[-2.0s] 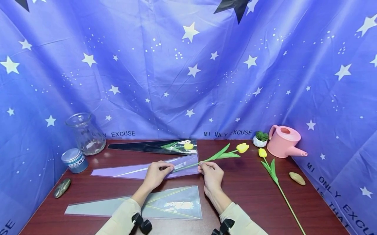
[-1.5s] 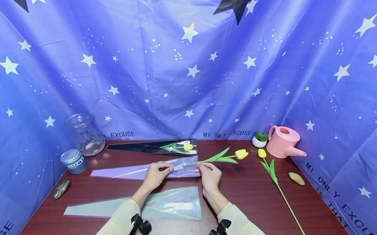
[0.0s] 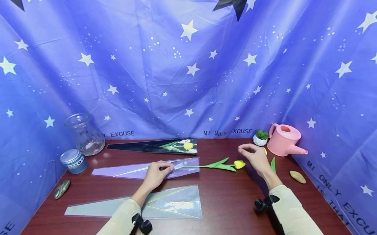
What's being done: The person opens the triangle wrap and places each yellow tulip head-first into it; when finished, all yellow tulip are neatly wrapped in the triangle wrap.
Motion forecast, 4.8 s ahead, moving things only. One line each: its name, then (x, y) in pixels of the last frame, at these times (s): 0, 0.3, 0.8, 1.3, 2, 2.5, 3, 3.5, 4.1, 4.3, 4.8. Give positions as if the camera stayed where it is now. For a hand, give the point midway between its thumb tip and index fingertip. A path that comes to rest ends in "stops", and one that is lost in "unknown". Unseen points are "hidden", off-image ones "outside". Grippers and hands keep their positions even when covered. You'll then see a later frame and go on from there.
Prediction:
yellow tulip: (209, 166) (209, 166) (209, 166) (208, 166) (198, 165) (188, 165) (187, 168) (186, 168) (178, 167) (176, 167) (173, 167)
right hand: (242, 149) (238, 158) (234, 164) (233, 167) (220, 165) (208, 167) (209, 168) (217, 168) (208, 166) (205, 166) (202, 166)

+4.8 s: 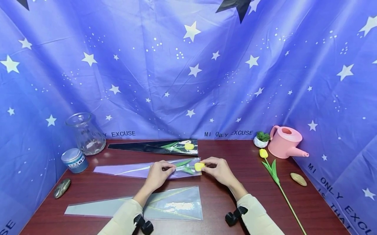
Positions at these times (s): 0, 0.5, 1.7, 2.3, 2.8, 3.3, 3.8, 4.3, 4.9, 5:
left hand: (178, 170) (178, 169) (179, 170) (175, 166) (177, 191) (179, 196) (182, 198) stops
right hand: (203, 167) (201, 167) (196, 169) (208, 175) (198, 198) (198, 200) (200, 198) stops

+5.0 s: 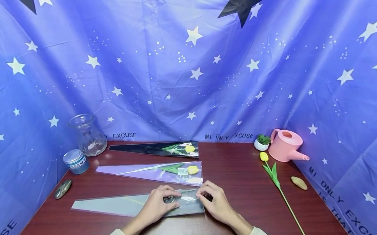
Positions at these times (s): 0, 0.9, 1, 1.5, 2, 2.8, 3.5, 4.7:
yellow tulip: (279, 188) (279, 188) (279, 188) (279, 188) (279, 188) (279, 188) (279, 186) (262, 170)
left hand: (184, 201) (180, 193) stops
right hand: (199, 198) (222, 179) (233, 175) (278, 179) (287, 192) (285, 195) (287, 196) (257, 176)

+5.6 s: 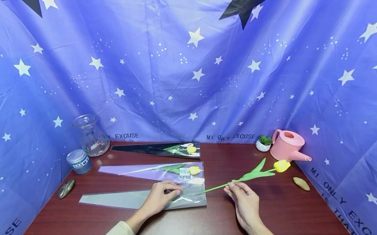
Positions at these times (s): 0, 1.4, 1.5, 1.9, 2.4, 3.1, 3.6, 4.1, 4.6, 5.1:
yellow tulip: (242, 180) (219, 185) (220, 185) (221, 185) (215, 193) (215, 193) (216, 193) (215, 192) (209, 194) (197, 195)
right hand: (233, 184) (211, 191) (211, 191) (209, 191) (230, 179) (247, 180) (245, 187) (244, 190) (239, 194) (225, 197)

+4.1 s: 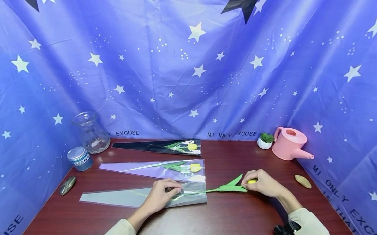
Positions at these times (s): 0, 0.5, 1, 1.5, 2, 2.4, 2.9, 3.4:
yellow tulip: (216, 190) (210, 192) (198, 193) (187, 194) (188, 195) (187, 195) (177, 194) (170, 195)
right hand: (245, 188) (240, 192) (226, 195) (215, 195) (224, 195) (227, 194) (215, 192) (207, 192)

